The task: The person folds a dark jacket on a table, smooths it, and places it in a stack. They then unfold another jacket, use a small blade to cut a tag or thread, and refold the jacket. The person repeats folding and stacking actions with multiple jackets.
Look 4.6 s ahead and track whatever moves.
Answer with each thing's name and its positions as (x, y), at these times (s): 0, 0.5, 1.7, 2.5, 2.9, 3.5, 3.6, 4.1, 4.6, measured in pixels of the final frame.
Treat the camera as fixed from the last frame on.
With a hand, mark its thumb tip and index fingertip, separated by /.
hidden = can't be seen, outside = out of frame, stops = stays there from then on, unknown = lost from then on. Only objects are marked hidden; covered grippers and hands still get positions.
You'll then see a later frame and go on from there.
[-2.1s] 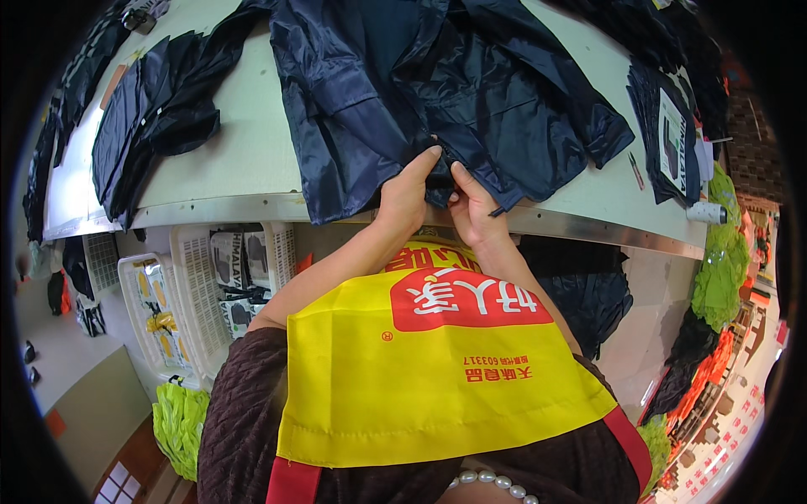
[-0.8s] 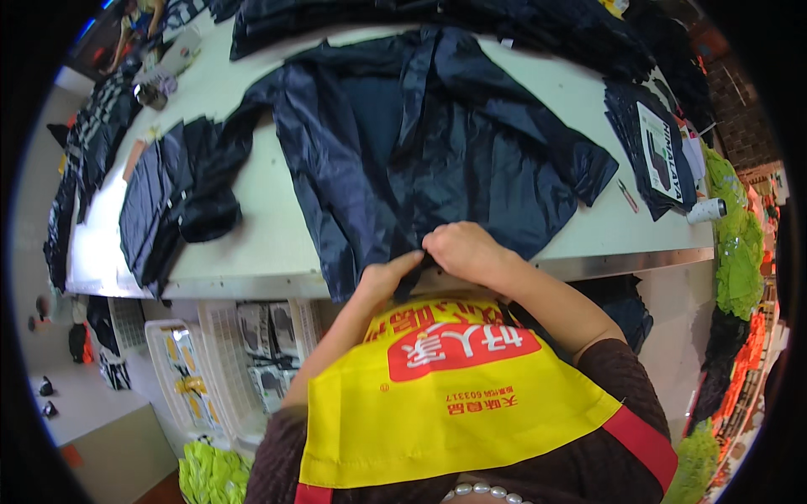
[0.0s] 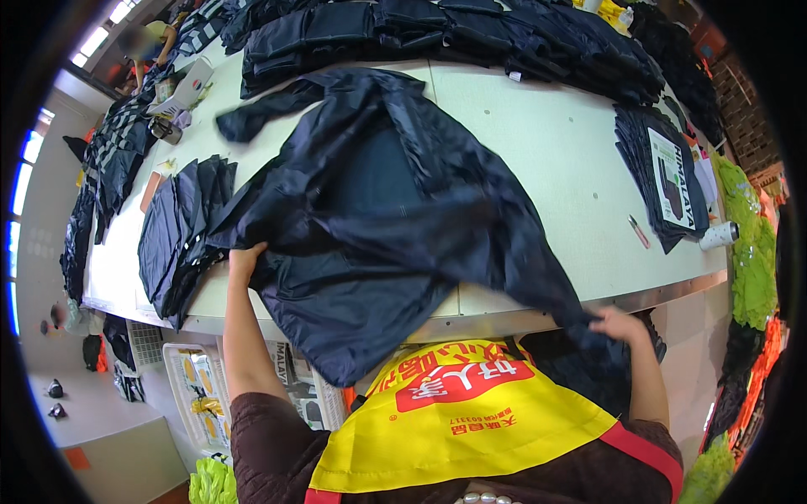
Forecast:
dark navy jacket: (378, 220) (404, 222) (412, 220) (429, 222) (429, 221) (448, 209) (446, 204) (425, 201) (428, 198)
left hand: (267, 245)/(254, 236) (287, 260)/(276, 256) (288, 253)/(283, 236) (285, 236)/(281, 230) (283, 232)/(271, 231) (448, 185)/(439, 171) (455, 184)/(445, 174) (462, 181)/(459, 181) (461, 187)/(455, 182)
right hand: (594, 330)/(591, 319) (471, 169)/(492, 152) (401, 240)/(391, 233) (368, 231)/(368, 230) (550, 171)/(554, 171) (541, 162)/(532, 153) (544, 163)/(535, 159) (541, 175)/(538, 172) (542, 177)/(543, 173)

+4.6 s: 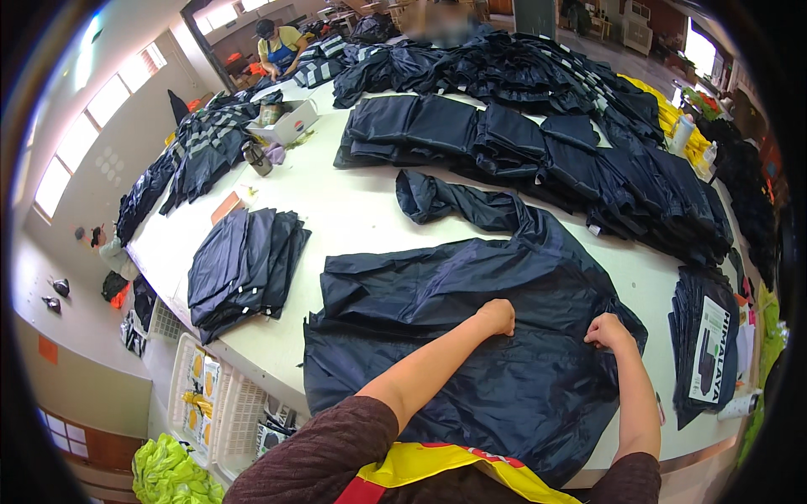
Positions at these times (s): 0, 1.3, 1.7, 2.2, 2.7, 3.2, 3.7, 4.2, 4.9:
dark navy jacket: (477, 334) (434, 343) (431, 332) (428, 331) (452, 341) (483, 348) (448, 362) (314, 460) outside
left hand: (510, 334)/(506, 327) (331, 331)/(333, 326) (338, 316)/(338, 309) (326, 309)/(327, 305) (329, 304)/(321, 308) (415, 353)/(416, 344) (471, 425)/(482, 409) (160, 460)/(151, 436) (70, 364)/(75, 363)
right hand: (588, 340)/(591, 337) (429, 334)/(431, 330) (431, 324)/(434, 318) (432, 325)/(435, 320) (432, 326)/(440, 315) (606, 404)/(615, 404) (540, 420)/(555, 396) (545, 302)/(550, 289) outside

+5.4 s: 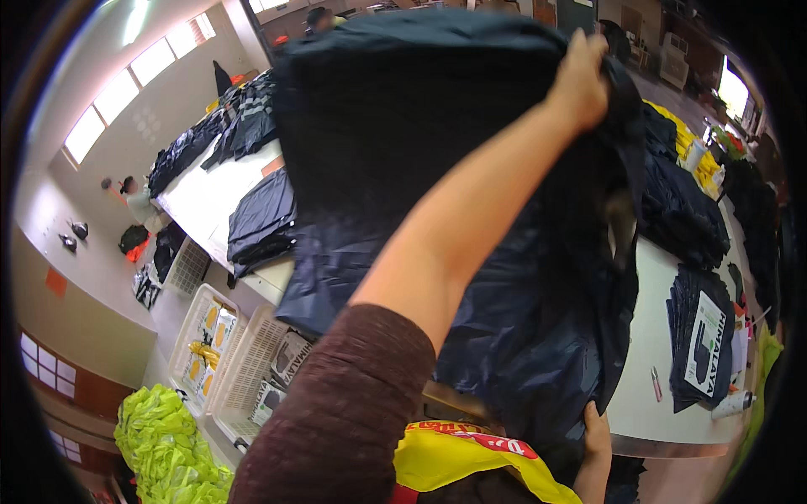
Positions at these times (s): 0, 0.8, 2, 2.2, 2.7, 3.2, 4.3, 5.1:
dark navy jacket: (454, 214) (495, 284) (515, 305) (512, 301) (483, 277) (486, 294) (490, 281) (493, 282)
left hand: (602, 81)/(594, 46) (375, 287)/(360, 278) (485, 351)/(496, 335) (520, 416)/(543, 400) (502, 417)/(520, 403) (374, 285)/(364, 277) (392, 303)/(392, 282) (384, 316)/(383, 311)
right hand: (587, 402)/(582, 393) (610, 318)/(628, 318) (513, 440)/(496, 430) (534, 437)/(532, 427) (511, 374)/(525, 362) (490, 411)/(497, 379) (541, 359)/(553, 345) (543, 353)/(554, 360)

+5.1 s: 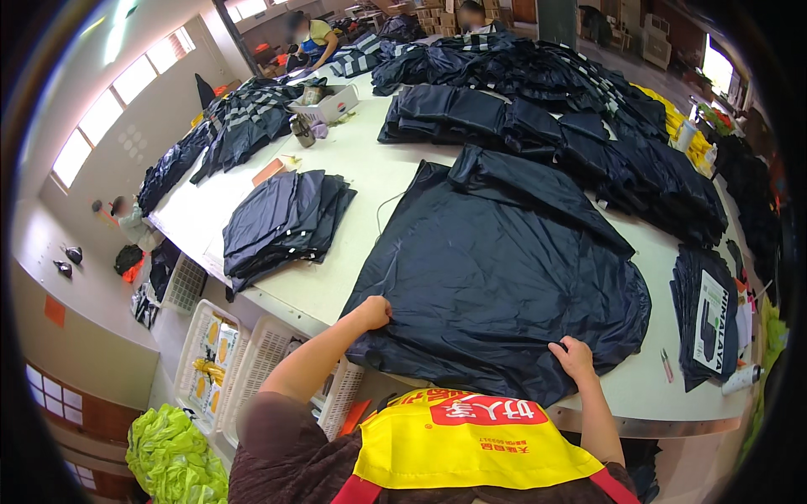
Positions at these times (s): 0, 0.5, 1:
left hand: (390, 321)/(388, 316) (381, 297)/(382, 300) (341, 284)/(344, 295)

